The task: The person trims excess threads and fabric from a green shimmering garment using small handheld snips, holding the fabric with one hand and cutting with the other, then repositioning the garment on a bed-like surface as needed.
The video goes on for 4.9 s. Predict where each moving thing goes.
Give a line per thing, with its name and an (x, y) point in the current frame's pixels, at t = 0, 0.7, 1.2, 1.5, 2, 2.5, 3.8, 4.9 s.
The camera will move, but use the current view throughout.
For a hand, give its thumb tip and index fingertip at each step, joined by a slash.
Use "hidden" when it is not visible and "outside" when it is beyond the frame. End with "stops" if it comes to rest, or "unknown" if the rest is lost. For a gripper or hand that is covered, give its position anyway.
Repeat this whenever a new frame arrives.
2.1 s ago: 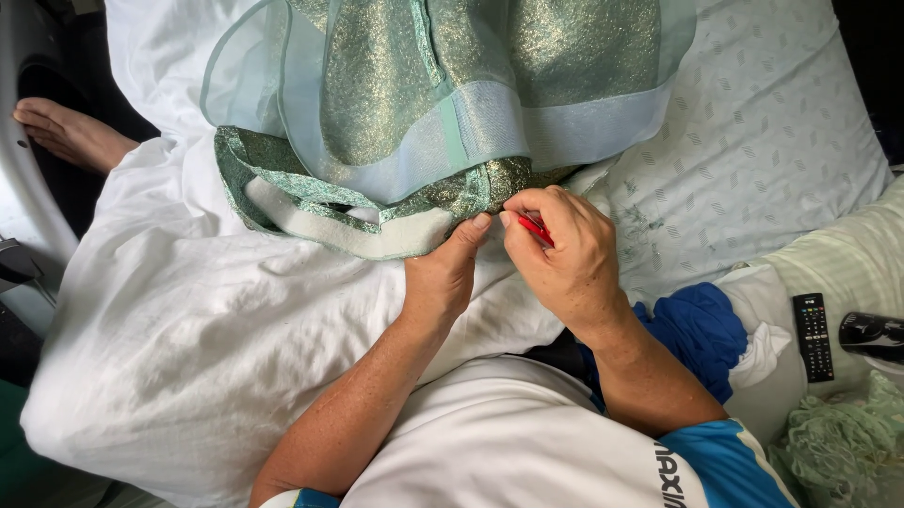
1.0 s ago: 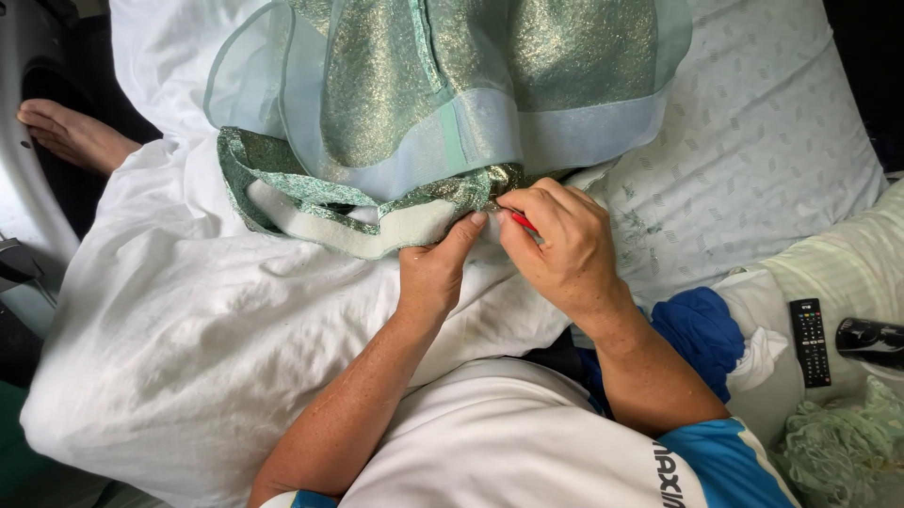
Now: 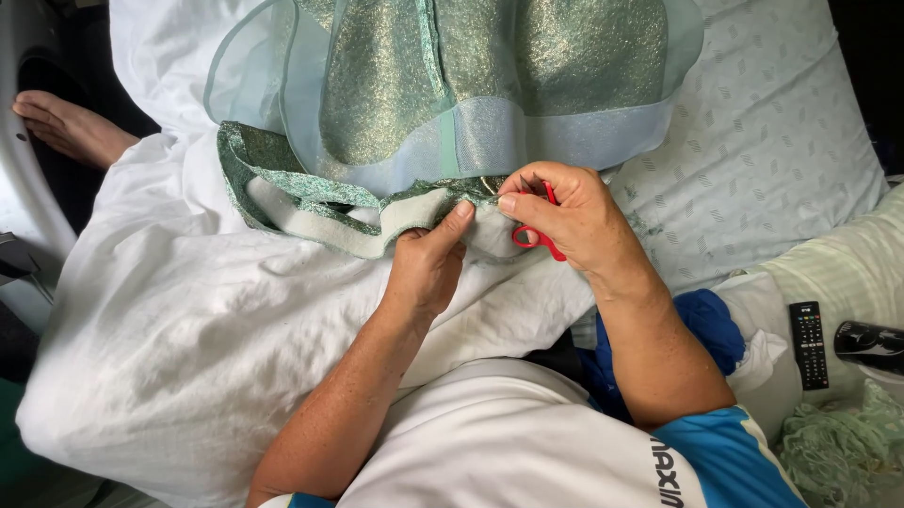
small red-handled snips: (537, 222) (540, 222) (529, 229) (523, 227) (524, 216) (520, 226) (517, 229) (520, 234)
left hand: (463, 207)/(469, 191) (447, 204)/(453, 184) (469, 219)/(462, 192) (472, 219)/(471, 192) (465, 215)/(457, 187) (463, 214)/(457, 189) (447, 203)/(447, 186) (452, 219)/(454, 195)
right hand: (505, 200)/(501, 201) (508, 224)/(509, 209) (490, 226)/(498, 192) (489, 228)/(494, 190) (498, 206)/(504, 199) (484, 219)/(490, 197) (483, 220)/(491, 197) (492, 220)/(499, 208)

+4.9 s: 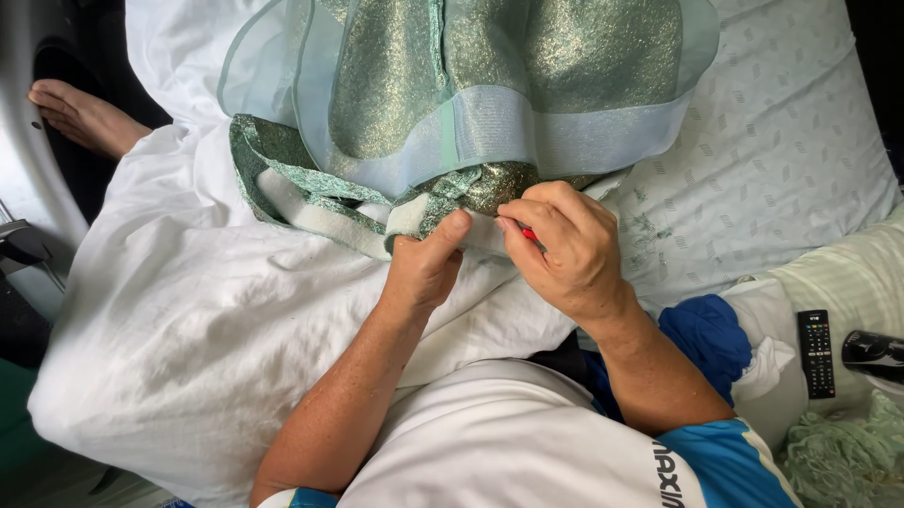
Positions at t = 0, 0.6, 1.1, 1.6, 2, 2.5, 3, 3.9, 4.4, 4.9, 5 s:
small red-handled snips: (530, 234) (539, 233) (541, 224) (528, 231) (534, 227) (531, 220) (527, 229) (514, 229) (512, 227) (529, 227) (528, 222)
left hand: (460, 217)/(463, 192) (477, 220)/(476, 199) (479, 218)/(478, 203) (480, 220)/(482, 204) (475, 218)/(476, 201) (474, 218)/(475, 203) (468, 217)/(466, 197) (480, 225)/(477, 204) (471, 215)/(472, 202) stops

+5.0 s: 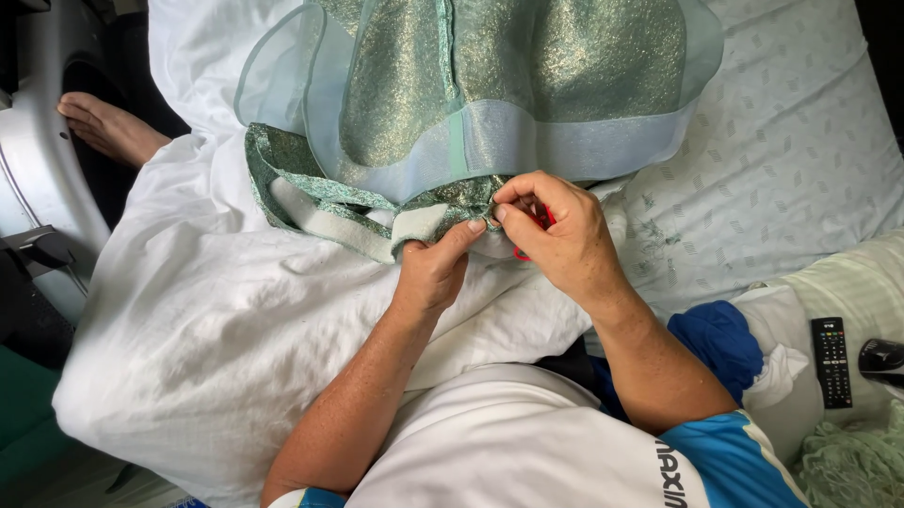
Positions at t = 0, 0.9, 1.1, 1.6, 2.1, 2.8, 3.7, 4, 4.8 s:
green shimmering garment: (456, 121) (452, 122) (455, 122) (464, 118) (473, 112) stops
right hand: (502, 209)/(505, 200) (530, 235)/(533, 200) (515, 239)/(525, 200) (522, 236)/(522, 213) (526, 231)/(531, 210) (524, 233)/(529, 212) (519, 235)/(524, 212) (532, 221)/(520, 209) (516, 216)/(517, 204)

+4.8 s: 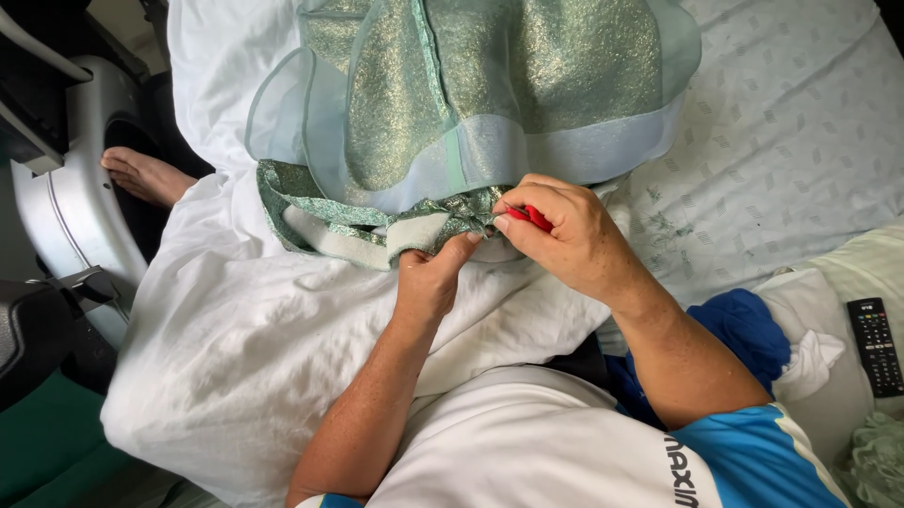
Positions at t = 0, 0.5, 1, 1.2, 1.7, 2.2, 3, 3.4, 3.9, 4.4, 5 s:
small red-handled snips: (528, 217) (526, 212) (523, 213) (539, 217) (527, 238) (527, 241) (528, 239) (523, 232) (512, 239) (509, 236) (526, 216)
left hand: (471, 238)/(469, 220) (475, 244)/(474, 219) (475, 242)/(475, 220) (473, 240)/(471, 216) (476, 243)/(473, 223) (474, 243)/(471, 223) (476, 241)/(479, 229) (475, 237)/(478, 228) (478, 239)/(482, 234) (479, 237)/(483, 234) (480, 232)/(472, 214)
right hand: (501, 222)/(502, 211) (498, 218)/(510, 191) (501, 226)/(511, 197) (513, 228)/(522, 203) (516, 247)/(520, 228) (508, 249)/(514, 227) (507, 250)/(512, 229) (505, 243)/(509, 227) (518, 220)/(510, 219) (513, 225)/(511, 220) (499, 224)/(503, 212)

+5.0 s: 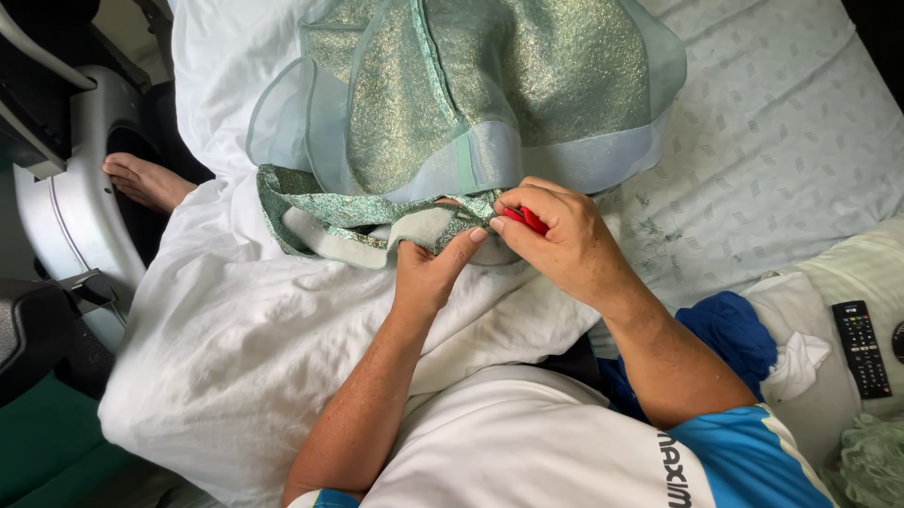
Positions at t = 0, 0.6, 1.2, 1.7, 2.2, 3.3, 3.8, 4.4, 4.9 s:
small red-handled snips: (524, 217) (528, 209) (530, 240) (526, 239) (528, 240) (513, 232) (504, 233) (532, 224) (526, 218)
left hand: (479, 233)/(471, 216) (476, 239)/(467, 220) (481, 244)/(475, 230) (479, 245)/(474, 233) (476, 243)/(470, 228) (477, 240)/(478, 233) (478, 242)/(479, 233) (474, 241)/(473, 232) (468, 238)/(465, 220)
right hand: (497, 224)/(502, 213) (505, 210)/(506, 199) (514, 245)/(512, 228) (514, 246)/(508, 226) (514, 246)/(506, 225) (513, 235)/(503, 224) (513, 233)/(503, 226) (500, 229)/(505, 217) (501, 218)/(508, 206)

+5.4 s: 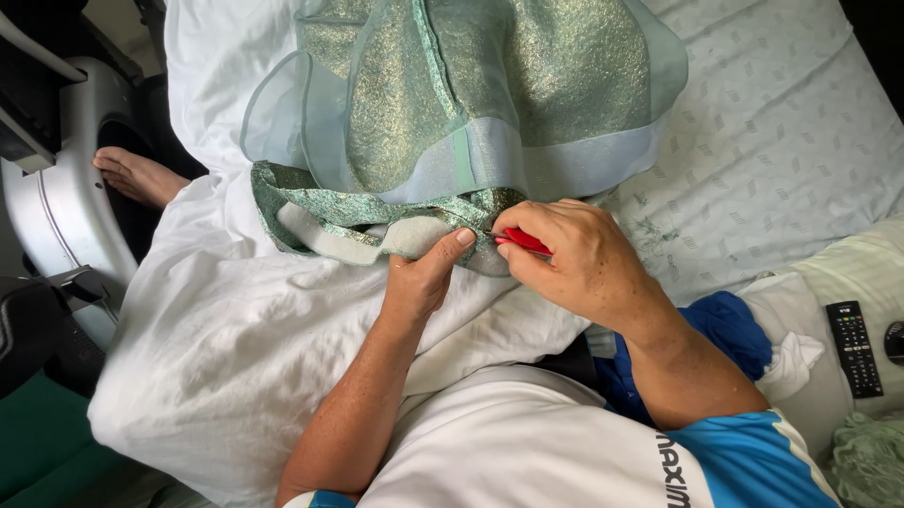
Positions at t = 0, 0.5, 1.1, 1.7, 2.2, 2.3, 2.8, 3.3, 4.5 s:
small red-handled snips: (521, 241) (516, 241) (497, 236) (526, 218) (535, 207) (531, 214) (516, 211) (511, 220) (582, 213)
left hand: (464, 238)/(460, 222) (463, 237)/(460, 223) (466, 239)/(463, 226) (466, 240)/(466, 225) (468, 239)/(470, 216) (466, 238)/(471, 213) (467, 235)/(472, 217) (472, 232)/(475, 217) (461, 214)/(459, 201)
right hand: (502, 247)/(504, 230) (497, 248)/(498, 230) (501, 238)/(496, 231) (496, 223)/(500, 215) (504, 213)/(504, 187) (500, 220)/(496, 197) (493, 213)/(494, 208) (487, 220)/(489, 212) (570, 210)/(567, 197)

